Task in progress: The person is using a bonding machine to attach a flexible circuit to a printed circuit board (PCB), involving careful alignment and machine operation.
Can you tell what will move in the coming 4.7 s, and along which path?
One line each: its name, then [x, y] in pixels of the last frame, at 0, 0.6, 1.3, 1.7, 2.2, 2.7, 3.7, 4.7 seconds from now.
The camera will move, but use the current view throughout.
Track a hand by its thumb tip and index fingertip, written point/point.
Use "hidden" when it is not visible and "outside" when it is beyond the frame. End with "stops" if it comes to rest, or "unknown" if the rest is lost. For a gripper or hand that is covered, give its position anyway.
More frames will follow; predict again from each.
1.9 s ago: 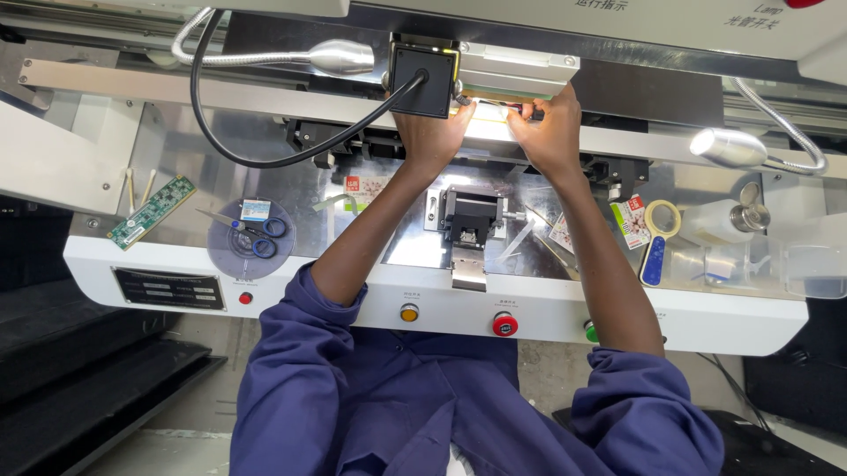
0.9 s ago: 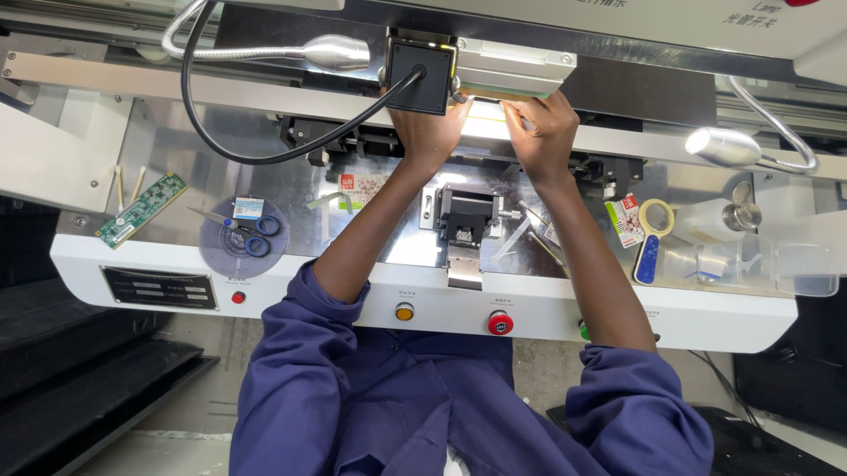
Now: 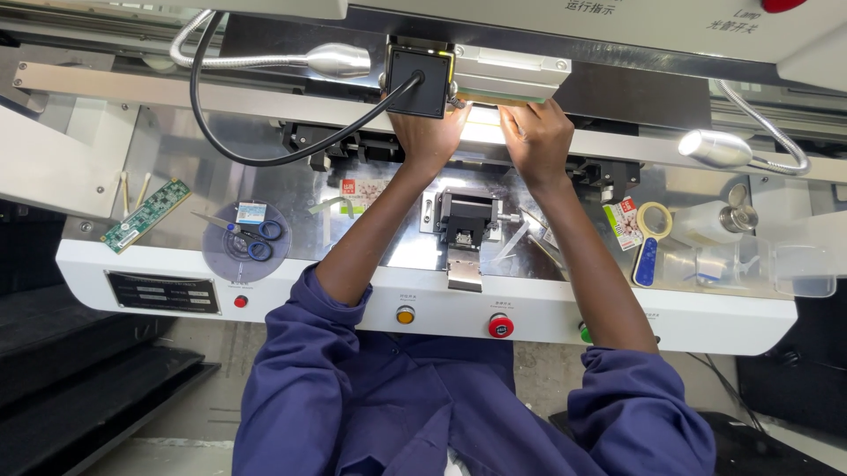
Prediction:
right hand: [508, 103]/[513, 121] [504, 101]/[515, 125] [519, 100]/outside [528, 178]/[524, 134] [540, 70]/outside [503, 137]/[505, 145] [504, 104]/[520, 128] [502, 110]/[499, 111]

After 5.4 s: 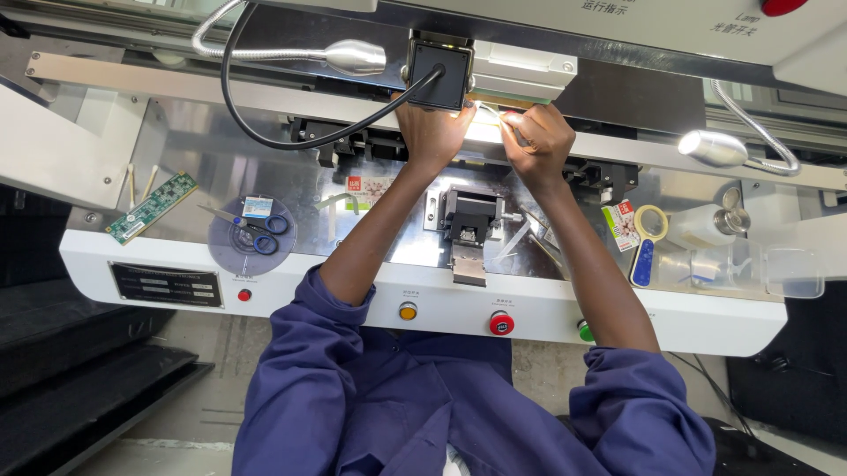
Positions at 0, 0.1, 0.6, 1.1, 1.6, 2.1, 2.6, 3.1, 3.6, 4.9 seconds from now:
green printed circuit board: [152, 208] [152, 208] [152, 208] [152, 208] [152, 208] [152, 208] [152, 208] [152, 210] [196, 182] [570, 199]
thin white backing film strip: [490, 111] [491, 112] [486, 129] [493, 146] [512, 218] [577, 438] hidden hidden hidden hidden
left hand: [467, 103]/[459, 95] [465, 102]/[460, 96] [458, 103]/[455, 90] [445, 104]/[444, 109] [462, 112]/[455, 98] [442, 110]/[445, 111] [171, 184]/[168, 176] [176, 206]/[158, 186] [220, 200]/[181, 166] [496, 224]/[510, 234]
right hand: [507, 118]/[503, 122] [505, 118]/[503, 124] [497, 125]/[500, 137] [507, 146]/[509, 155] [526, 215]/[532, 218] [596, 386]/[604, 391] outside [480, 408]/[479, 388] [482, 333]/[474, 315] [551, 206]/[557, 175]

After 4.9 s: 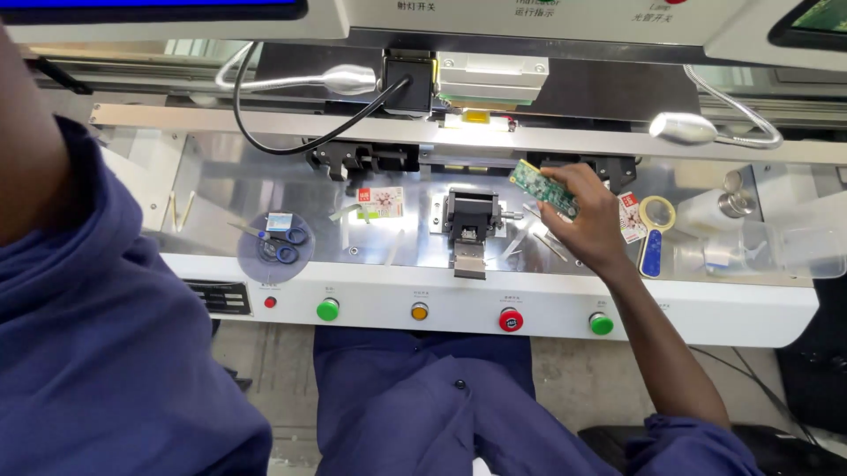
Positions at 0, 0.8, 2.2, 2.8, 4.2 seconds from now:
green printed circuit board: [552, 193] [491, 134] [473, 123] [471, 120] [472, 127]
left hand: [444, 207]/[465, 218] [436, 143]/[446, 132] [447, 117]/[446, 115] [451, 111]/[446, 111] [451, 120]/[444, 104]
right hand: [539, 202]/[541, 173] [508, 150]/[505, 141] [488, 136]/[490, 134] [485, 134]/[486, 135] [497, 137]/[493, 134]

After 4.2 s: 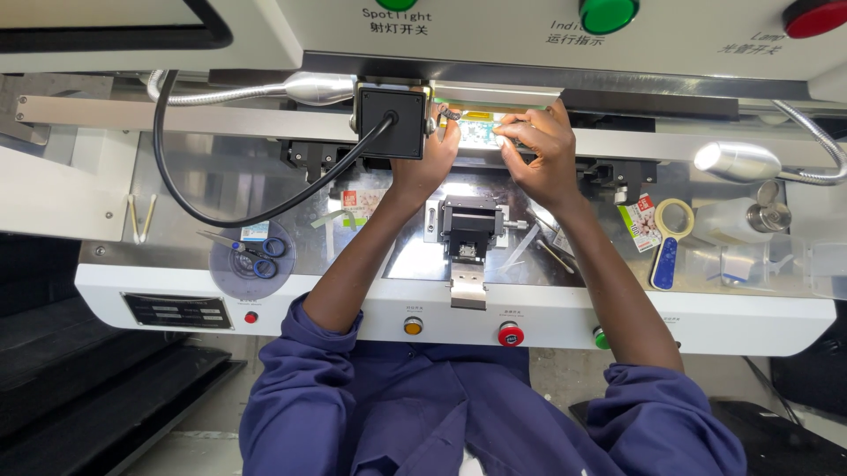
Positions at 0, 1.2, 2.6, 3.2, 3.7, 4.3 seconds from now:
left hand: [449, 115]/[440, 98] [451, 113]/[439, 95] [444, 128]/[436, 139] [457, 136]/[434, 130] [452, 112]/[441, 113] [463, 113]/[445, 113]
right hand: [502, 139]/[497, 136] [500, 138]/[495, 134] [497, 143]/[500, 125] [508, 134]/[515, 130] [513, 124]/[529, 134] [500, 120]/[520, 134]

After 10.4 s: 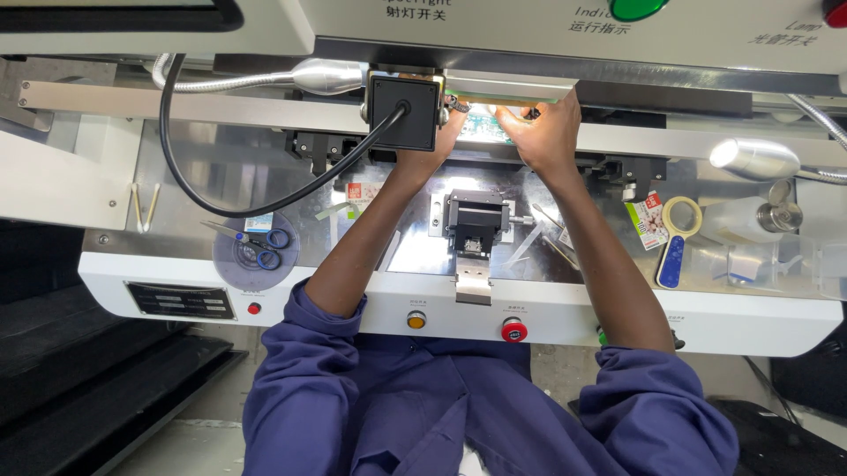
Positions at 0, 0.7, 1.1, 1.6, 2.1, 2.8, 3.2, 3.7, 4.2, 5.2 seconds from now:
left hand: [463, 98]/[449, 102] [446, 99]/[437, 105] [462, 100]/[447, 100] [461, 97]/[447, 103] [456, 104]/[445, 109] [415, 98]/[434, 87] [450, 104]/[442, 93] [462, 130]/[452, 97] [460, 131]/[449, 96] [461, 134]/[441, 147]
right hand: [503, 109]/[529, 129] [498, 110]/[528, 126] [497, 110]/[529, 127] [501, 110]/[531, 127] [501, 109]/[529, 125] [499, 109]/[532, 126] [496, 110]/[529, 128] [499, 114]/[527, 125] [521, 115]/[541, 111] [516, 131]/[521, 106]

